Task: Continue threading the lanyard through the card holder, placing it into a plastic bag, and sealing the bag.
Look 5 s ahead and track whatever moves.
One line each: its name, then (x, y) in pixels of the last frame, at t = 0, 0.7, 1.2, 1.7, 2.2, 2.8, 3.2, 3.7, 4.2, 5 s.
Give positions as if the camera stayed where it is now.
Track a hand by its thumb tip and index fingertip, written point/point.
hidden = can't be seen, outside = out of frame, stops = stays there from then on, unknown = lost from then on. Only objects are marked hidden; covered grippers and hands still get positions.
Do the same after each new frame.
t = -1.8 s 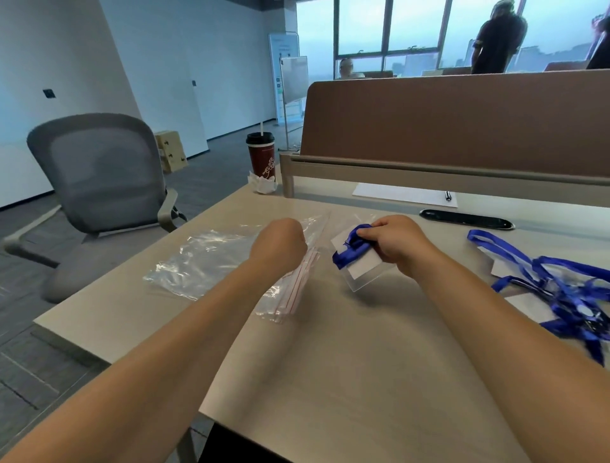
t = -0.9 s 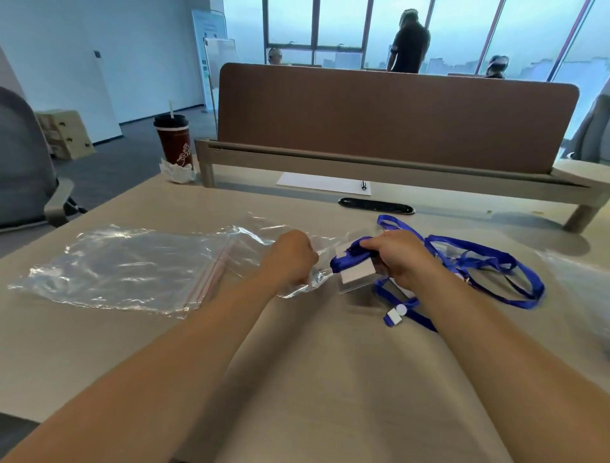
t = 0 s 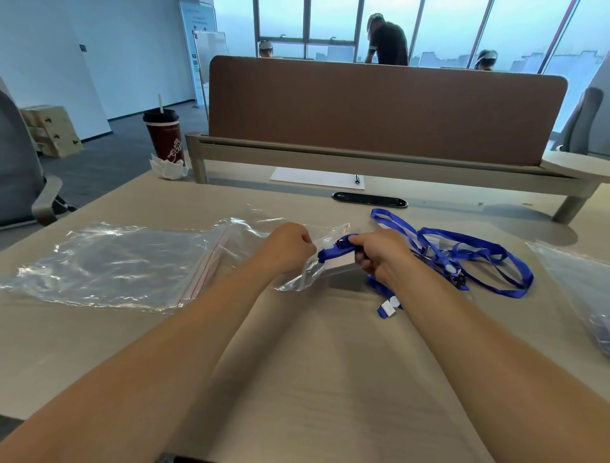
card holder with blue lanyard: (340, 255) (333, 251) (330, 249) (325, 249) (324, 242) (314, 245) (317, 248) (305, 269) (306, 270) (313, 274)
clear zip bag: (276, 248) (278, 248) (282, 248) (284, 244) (292, 242) (310, 236) (313, 237) (303, 249) (302, 253) (305, 257)
left hand: (309, 246)/(309, 254) (321, 242)/(319, 252) (323, 239)/(322, 249) (324, 229)/(318, 241) (306, 237)/(299, 243) (296, 196)/(294, 200) (299, 206)/(290, 201) (286, 184)/(283, 185) (275, 186)/(278, 189) (281, 190)/(287, 193)
right hand: (353, 240)/(354, 246) (341, 234)/(347, 247) (338, 233)/(350, 247) (333, 235)/(341, 245) (354, 237)/(348, 236) (355, 210)/(351, 209) (357, 205)/(355, 201) (351, 198)/(348, 197) (348, 201)/(345, 196) (318, 206)/(320, 184)

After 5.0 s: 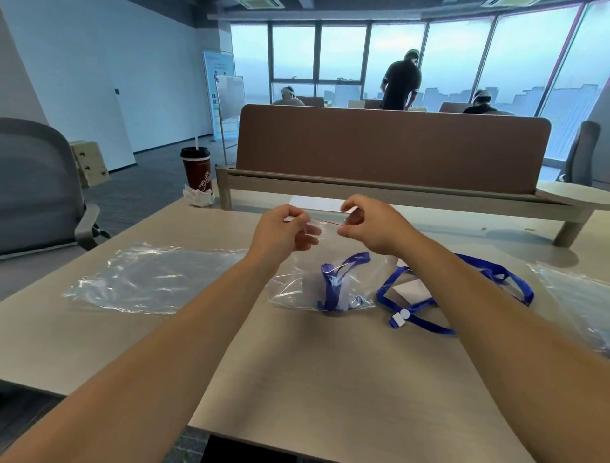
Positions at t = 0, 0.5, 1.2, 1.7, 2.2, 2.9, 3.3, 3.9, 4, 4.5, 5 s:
left hand: (305, 215)/(309, 217) (305, 225)/(310, 229) (309, 225)/(311, 229) (302, 213)/(304, 216) (311, 215)/(314, 222) (306, 211)/(309, 221) (310, 215)/(318, 223) (315, 222)/(321, 232) (315, 223)/(321, 232) (299, 214)/(304, 218) (333, 221)/(332, 223)
right hand: (336, 227)/(337, 210) (323, 222)/(322, 223) (314, 230)/(315, 230) (322, 224)/(322, 218) (321, 222)/(320, 222) (342, 224)/(339, 226) (348, 224)/(343, 225) (326, 227)/(324, 226) (323, 226)/(321, 225) (349, 224)/(348, 227) (346, 227)/(343, 228)

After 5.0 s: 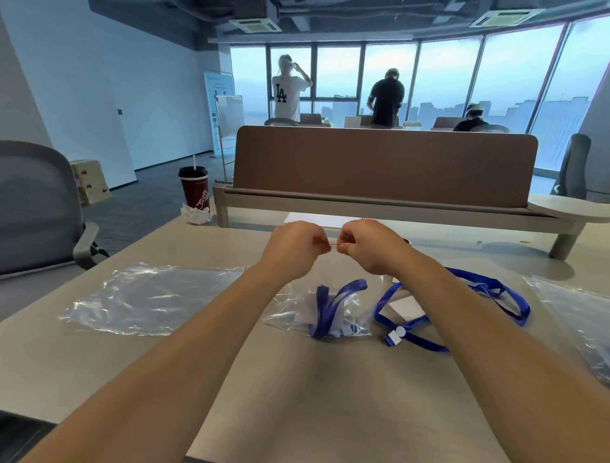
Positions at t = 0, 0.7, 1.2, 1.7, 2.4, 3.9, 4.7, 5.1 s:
clear zip bag: (321, 294) (328, 295) (327, 296) (328, 299) (330, 294) (332, 297) (335, 293) (336, 289)
left hand: (327, 240)/(325, 241) (324, 240)/(321, 240) (312, 243)/(309, 242) (302, 245)/(311, 247) (338, 246)/(335, 225) (336, 249)/(343, 243) (328, 241)/(332, 239) (324, 238)/(331, 236)
right hand: (339, 245)/(336, 246) (346, 246)/(344, 247) (337, 247)/(333, 248) (320, 247)/(318, 246) (359, 250)/(355, 249) (351, 251)/(349, 247) (382, 250)/(380, 253) (387, 244)/(383, 247)

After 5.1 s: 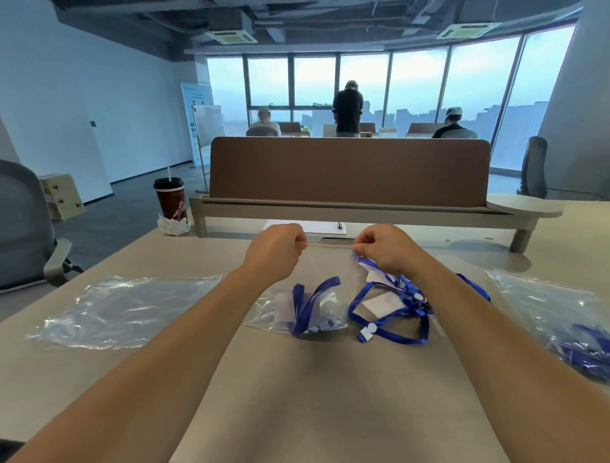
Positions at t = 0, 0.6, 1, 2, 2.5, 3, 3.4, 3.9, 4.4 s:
card holder with blue lanyard: (302, 308) (306, 302) (304, 273) (557, 315) outside (575, 351) (566, 351) (567, 331) (567, 331)
clear zip bag: (306, 290) (305, 282) (308, 231) (563, 250) outside (574, 325) (572, 334) (562, 317) (562, 317)
left hand: (295, 242)/(302, 241) (264, 235)/(268, 241) (257, 169)/(263, 174) (486, 153)/(489, 163) (561, 189)/(551, 189) (527, 252)/(513, 237) (524, 266)/(513, 249) (467, 250)/(467, 250) (370, 275)/(365, 284)
right hand: (354, 245)/(351, 249) (355, 228)/(353, 233) (363, 165)/(361, 169) outside outside outside/(608, 267) (583, 271)/(593, 270) (498, 247)/(494, 250) (408, 284)/(404, 286)

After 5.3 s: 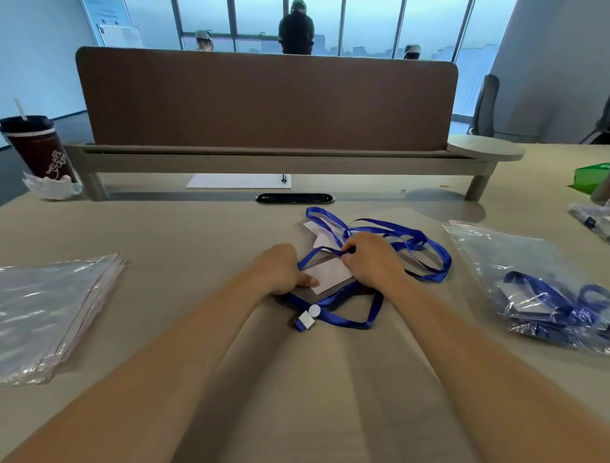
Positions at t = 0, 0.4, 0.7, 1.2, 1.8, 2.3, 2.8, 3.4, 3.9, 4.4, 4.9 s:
card holder with blue lanyard: (327, 275) (320, 266) (304, 256) (265, 226) (243, 232) (227, 226) (227, 231) (236, 222) (241, 218) (261, 242) (222, 204)
left hand: (320, 280)/(294, 275) (309, 266)/(291, 259) (295, 253)/(286, 255) (249, 221)/(249, 218) (224, 218)/(226, 217) (196, 208)/(208, 219) (191, 223)/(202, 232) (207, 227)/(217, 220) (230, 198)/(237, 198) (256, 222)/(248, 216) (206, 186)/(198, 184)
right hand: (343, 253)/(340, 249) (349, 241)/(343, 243) (342, 246)/(338, 249) (317, 237)/(322, 225) (288, 191)/(285, 207) (305, 206)/(305, 217) (298, 251)/(296, 255) (293, 237)/(291, 237) (261, 208)/(264, 205) (246, 210)/(253, 202) (247, 208)/(263, 223)

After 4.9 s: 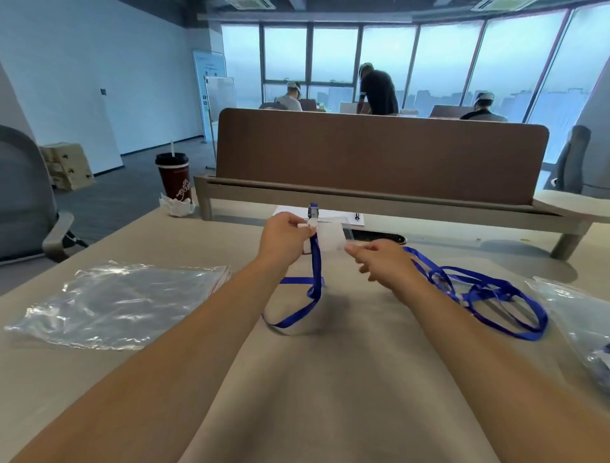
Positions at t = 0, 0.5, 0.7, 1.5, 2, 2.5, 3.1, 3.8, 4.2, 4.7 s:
card holder with blue lanyard: (325, 238) (321, 230) (323, 240) (315, 258) (328, 275) (329, 304) (294, 305) (252, 290) (254, 290) (259, 287)
left hand: (313, 221)/(306, 219) (306, 222)/(301, 222) (309, 232)/(309, 229) (297, 239)/(293, 239) (313, 260)/(317, 257) (322, 276)/(320, 267) (292, 278)/(280, 266) (220, 295)/(199, 298) (220, 301)/(200, 300) (208, 290)/(195, 295)
right hand: (344, 243)/(352, 256) (326, 284)/(321, 282) (348, 278)/(344, 279) (333, 263)/(330, 263) (345, 297)/(337, 290) (335, 268)/(332, 272) (293, 275)/(296, 278) (254, 265)/(260, 271) (257, 263)/(264, 273) (262, 259)/(268, 268)

